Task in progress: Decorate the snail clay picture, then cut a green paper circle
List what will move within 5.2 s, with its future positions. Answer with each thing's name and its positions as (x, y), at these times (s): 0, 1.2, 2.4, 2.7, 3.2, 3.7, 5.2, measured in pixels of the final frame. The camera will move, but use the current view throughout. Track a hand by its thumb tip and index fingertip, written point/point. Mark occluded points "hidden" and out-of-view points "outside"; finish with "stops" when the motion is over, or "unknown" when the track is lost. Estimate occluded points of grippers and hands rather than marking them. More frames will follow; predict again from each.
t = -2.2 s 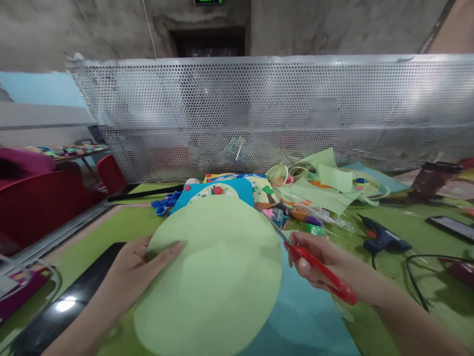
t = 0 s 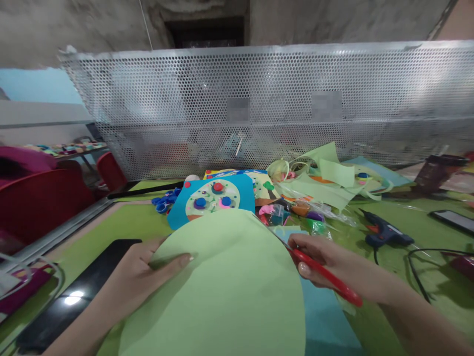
light green paper circle: (220, 291) (221, 296) (219, 304) (220, 307) (233, 283) (226, 281) (227, 292)
red-handled scissors: (310, 262) (307, 266) (302, 271) (302, 274) (312, 257) (311, 252) (310, 257)
left hand: (194, 253)/(189, 255) (196, 259)/(195, 259) (200, 267)/(197, 268) (201, 272)/(196, 275) (197, 272)/(197, 267) (195, 247)/(191, 250) (193, 255)/(188, 257)
right hand: (286, 265)/(304, 268) (285, 271)/(300, 271) (284, 273)/(297, 277) (283, 276)/(298, 280) (289, 257)/(297, 263) (290, 255)/(299, 257) (288, 261)/(299, 262)

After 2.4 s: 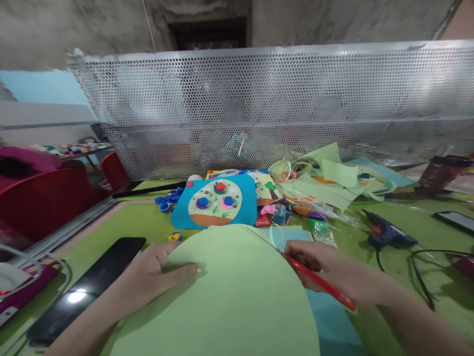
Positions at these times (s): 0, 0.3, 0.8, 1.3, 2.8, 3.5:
light green paper circle: (222, 301) (223, 303) (235, 280) (229, 278) (230, 289) (231, 297)
red-handled scissors: (304, 269) (303, 272) (314, 255) (313, 251) (311, 255) (308, 259)
left hand: (203, 264)/(200, 266) (204, 269)/(200, 272) (200, 268)/(200, 264) (199, 244)/(194, 247) (196, 252)/(191, 254) (202, 258)/(201, 251)
right hand: (286, 271)/(299, 275) (285, 274)/(300, 278) (290, 255)/(299, 261) (292, 253)/(301, 256) (290, 260)/(300, 260) (288, 260)/(297, 264)

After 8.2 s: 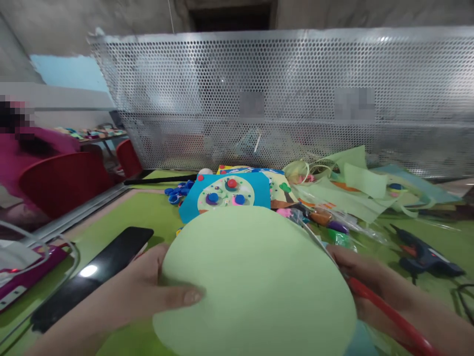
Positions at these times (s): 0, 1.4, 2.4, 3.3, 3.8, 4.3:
light green paper circle: (252, 282) (239, 288) (243, 299) (249, 309) (253, 315) (254, 317)
red-handled scissors: (363, 292) (346, 285) (347, 290) (347, 293) (347, 295) (351, 298)
left hand: (197, 294)/(204, 265) (205, 269)/(197, 261) (204, 281)/(192, 276) (204, 295)/(193, 291) (203, 303)/(196, 299) (203, 309)/(194, 304)
right hand: (323, 291)/(339, 299) (314, 287)/(327, 289) (316, 290)/(328, 291) unknown

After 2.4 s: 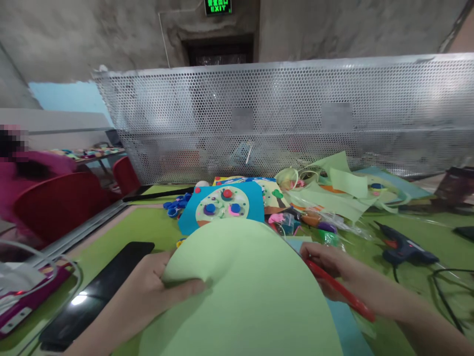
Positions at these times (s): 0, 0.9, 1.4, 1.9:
light green paper circle: (241, 297) (246, 305) (250, 309) (251, 312)
left hand: (205, 282)/(194, 280) (206, 295)/(196, 294) (205, 302)/(199, 300) (205, 308)/(197, 306)

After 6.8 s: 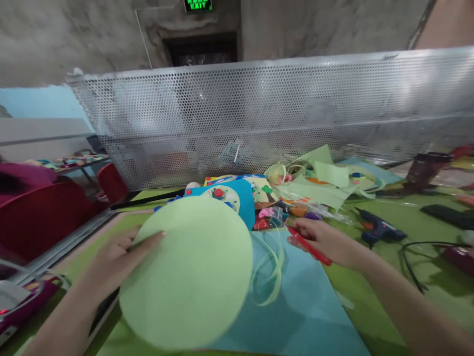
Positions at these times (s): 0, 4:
light green paper circle: (189, 270) (205, 224)
red-handled scissors: (304, 242) (310, 177)
thin green paper strip: (271, 271) (288, 168)
left hand: (160, 228)/(157, 232) (178, 230)/(179, 220)
right hand: (283, 239)/(297, 241) (297, 177)/(296, 176)

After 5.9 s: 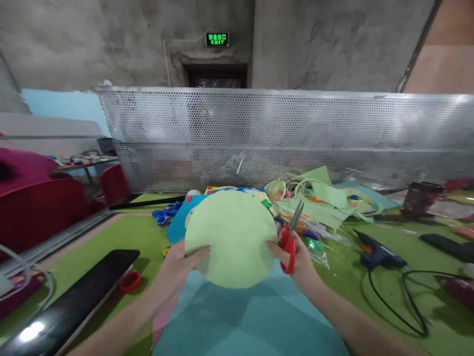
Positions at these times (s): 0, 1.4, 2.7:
red-handled scissors: (290, 240) (294, 239) (300, 247)
left hand: (212, 242)/(210, 236) (202, 240)/(205, 237) (195, 248)/(195, 233)
right hand: (267, 241)/(280, 240) (288, 230)/(281, 239) (290, 243)/(286, 251)

